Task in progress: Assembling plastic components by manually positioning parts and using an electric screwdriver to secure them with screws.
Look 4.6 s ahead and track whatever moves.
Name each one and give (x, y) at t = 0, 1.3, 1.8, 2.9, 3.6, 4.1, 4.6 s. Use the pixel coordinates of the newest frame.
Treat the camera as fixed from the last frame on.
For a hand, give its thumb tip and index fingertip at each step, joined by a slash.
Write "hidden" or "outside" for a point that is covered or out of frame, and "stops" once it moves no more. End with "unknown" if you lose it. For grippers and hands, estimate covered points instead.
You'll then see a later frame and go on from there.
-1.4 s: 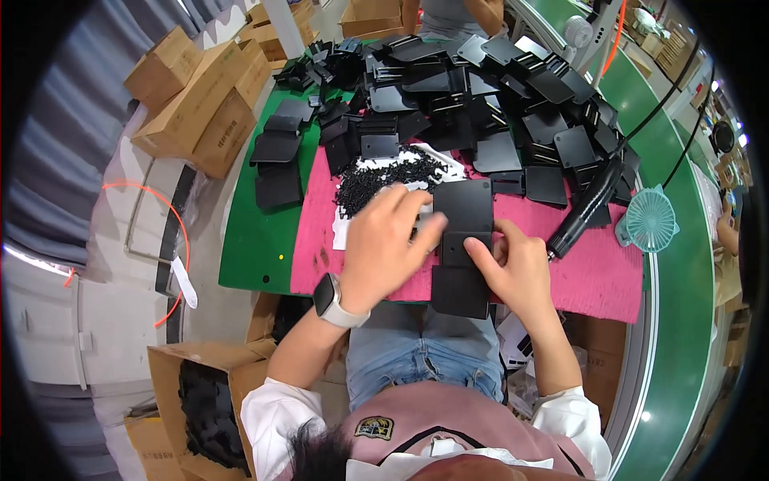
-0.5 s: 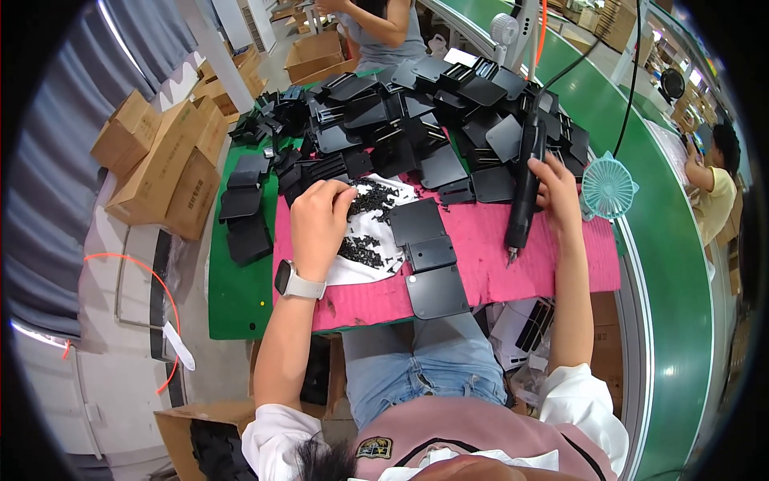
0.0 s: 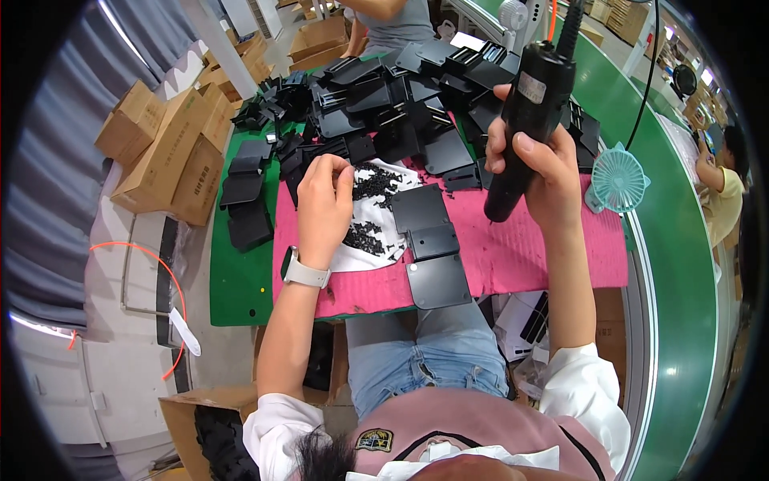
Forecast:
black electric screwdriver: (529, 126) (491, 142) (513, 137) (537, 159) (545, 137) (554, 142) (515, 143)
left hand: (350, 168)/(345, 172) (425, 233)/(415, 219) (418, 230)/(394, 202) (373, 201)/(359, 187) (350, 186)/(338, 194) (379, 195)/(379, 195) (413, 223)/(414, 212)
right hand: (524, 136)/(499, 91) (576, 110)/(523, 87) (510, 145)/(485, 119) (572, 190)/(527, 139) (540, 167)/(506, 123) (584, 150)/(544, 102) (580, 140)/(537, 101)

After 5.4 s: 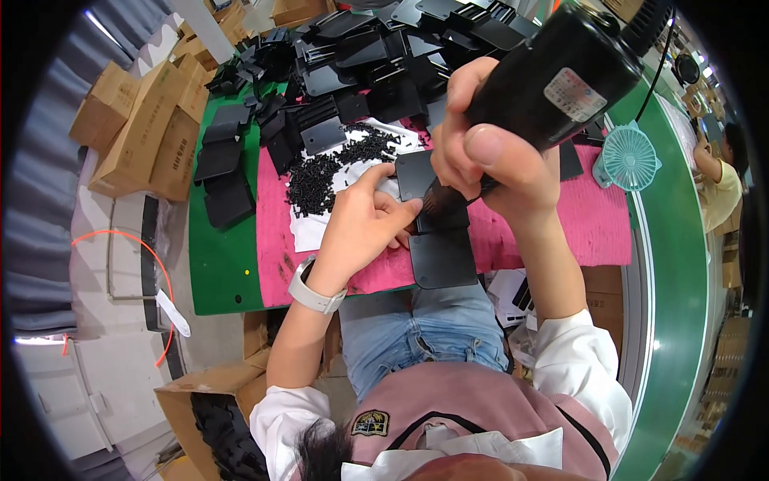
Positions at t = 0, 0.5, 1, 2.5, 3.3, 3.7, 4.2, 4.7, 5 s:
black electric screwdriver: (529, 108) (492, 97) (498, 104) (493, 114) (544, 137) (565, 144) stops
black hinged plastic assembly: (437, 219) (438, 225) (438, 228) (435, 229) (455, 228) (417, 270) (323, 302) (272, 401) (288, 377)
left hand: (414, 203)/(397, 179) (416, 213)/(401, 176) (414, 215)/(400, 178) (414, 212)/(403, 180) (419, 247)/(415, 240) (425, 289)/(332, 212) (306, 294)/(290, 264) (253, 399)/(259, 393) (277, 375)/(278, 369)
right hand: (465, 135)/(448, 97) (405, 169)/(409, 124) (418, 174)/(417, 126) (448, 199)/(424, 136) (527, 164)/(559, 113) (438, 296)/(440, 239) (456, 258)/(424, 259) (411, 254)/(411, 245) (397, 254)/(400, 246)

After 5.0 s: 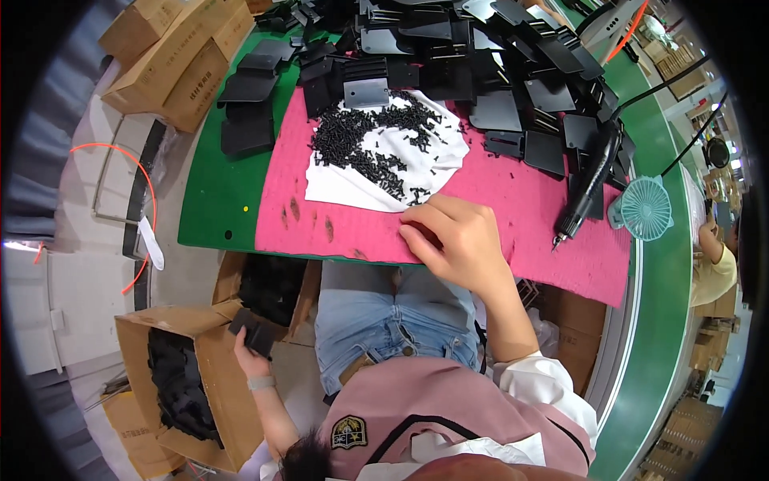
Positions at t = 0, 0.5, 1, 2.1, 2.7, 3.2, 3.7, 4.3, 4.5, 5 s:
black hinged plastic assembly: (254, 333) (271, 334) (272, 349) hidden hidden hidden hidden hidden hidden hidden
black hinged plastic assembly: (490, 82) (490, 82) (490, 82) (490, 82) (489, 77) (516, 93) (326, 42) (320, 55) (362, 68) (424, 92)
small black plastic cover plate: hidden hidden hidden hidden hidden hidden (413, 67) (395, 72) (437, 70) (456, 81)
left hand: (243, 328)/(246, 322) (256, 333)/(260, 324) (254, 350)/(262, 342) (177, 278)/(165, 274) (428, 63)/(431, 55) (457, 82)/(458, 80) (302, 41)/(299, 23) (292, 47)/(300, 42) (338, 60)/(344, 51) (410, 116)/(404, 81)
right hand: (411, 230)/(416, 223) (406, 217)/(414, 214) (409, 215)/(415, 210) (479, 128)/(474, 100) (483, 85)/(497, 64) (525, 102)/(529, 61) (445, 66)/(450, 32) (426, 84)/(423, 65) (453, 88)/(452, 57) (466, 82)/(477, 73)

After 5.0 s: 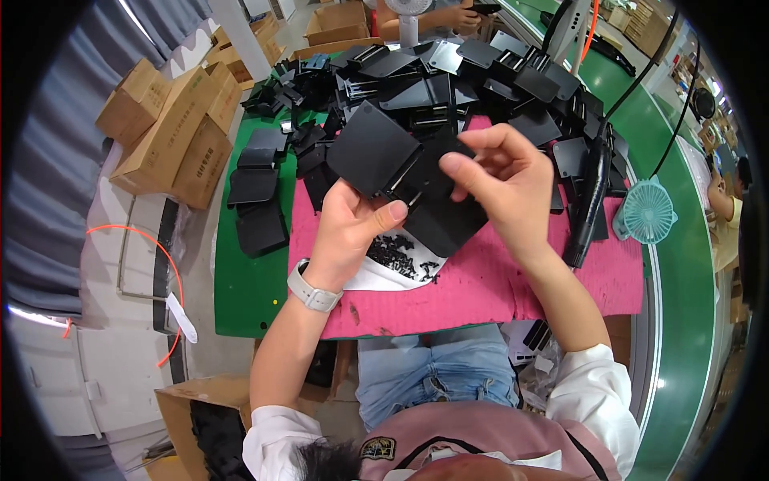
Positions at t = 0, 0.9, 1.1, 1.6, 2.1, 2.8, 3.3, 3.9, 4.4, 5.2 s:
black electric screwdriver: (589, 202) (589, 202) (589, 202) (584, 204) (598, 197) (630, 232) (603, 201) (605, 188) (580, 175) (565, 192)
black hinged plastic assembly: (411, 183) (465, 258) (462, 259) (469, 262) (469, 262) (469, 262) (469, 262) (466, 258) (468, 259) (471, 262)
small black plastic cover plate: (437, 168) (468, 257) stops
left hand: (403, 204)/(392, 163) (393, 215)/(380, 202) (381, 215)/(374, 208) (386, 197)/(377, 196) (391, 198)/(387, 195) (454, 255)/(458, 241) (445, 251)/(449, 242) (445, 271)/(449, 262) stops
right hand: (447, 161)/(457, 145) (478, 253)/(501, 246) (483, 249)/(503, 243) (576, 197)/(602, 200) (609, 193)/(591, 161) (697, 251)/(639, 167) (661, 175)/(613, 143) (563, 203)/(541, 173) (528, 212)/(515, 181) (508, 257)/(504, 213)

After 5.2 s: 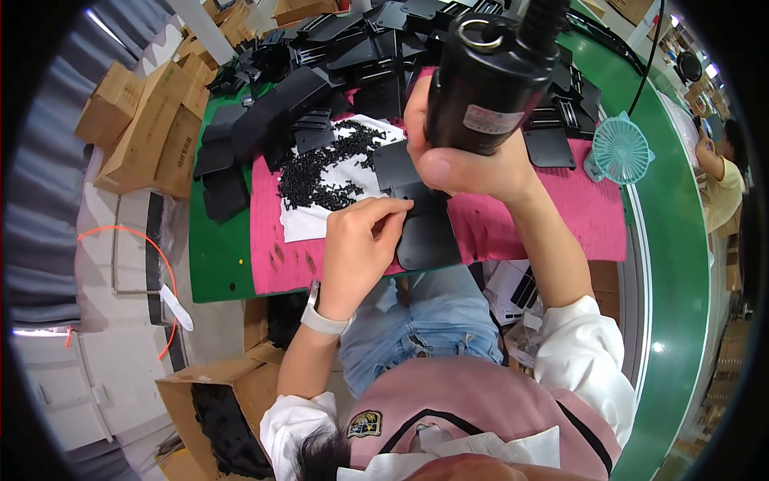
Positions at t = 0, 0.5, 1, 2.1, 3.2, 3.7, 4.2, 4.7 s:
black electric screwdriver: (481, 102) (542, 126) (536, 140) (439, 90) (584, 210) (553, 206) (572, 200) (603, 243)
black hinged plastic assembly: (419, 202) (415, 208) (415, 208) (419, 208) (190, 419) hidden hidden hidden
black hinged plastic assembly: hidden hidden hidden (291, 86) (291, 86) (291, 86) (303, 76) (404, 178)
left hand: (400, 213)/(405, 204) (394, 213)/(394, 197) (390, 218)/(392, 202) (404, 211)/(388, 197) (193, 431)/(191, 424) (191, 175)/(201, 171) (289, 68)/(282, 95) (388, 153)/(380, 162)
right hand: (419, 169)/(423, 135) (634, 103)/(557, 58) (615, 123)/(536, 70) (374, 141)/(377, 119) (657, 249)/(634, 175) (566, 246)/(530, 177) (587, 228)/(555, 180) (634, 295)/(607, 232)

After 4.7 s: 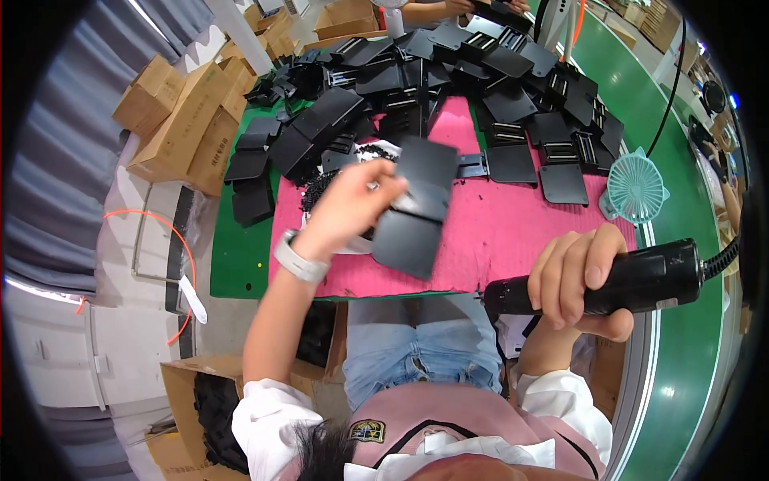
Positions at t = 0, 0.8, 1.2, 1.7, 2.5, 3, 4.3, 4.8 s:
black electric screwdriver: (595, 283) (590, 268) (576, 179) (559, 151) (538, 144) (518, 138) (483, 121) (460, 115)
black hinged plastic assembly: (417, 204) (431, 223) stops
left hand: (405, 179)/(397, 187) (378, 170)/(370, 165) (376, 168)/(369, 166) (363, 160)/(359, 156) (401, 180)/(404, 180) (409, 200)/(411, 192) (414, 210)/(408, 210) (414, 209)/(407, 207)
right hand: (621, 338)/(600, 272) (616, 342)/(587, 262) (608, 211)/(558, 144) (564, 174)/(511, 108) (639, 161)/(557, 72) (596, 118)/(510, 69) (422, 142)/(424, 123) (383, 162)/(403, 144)

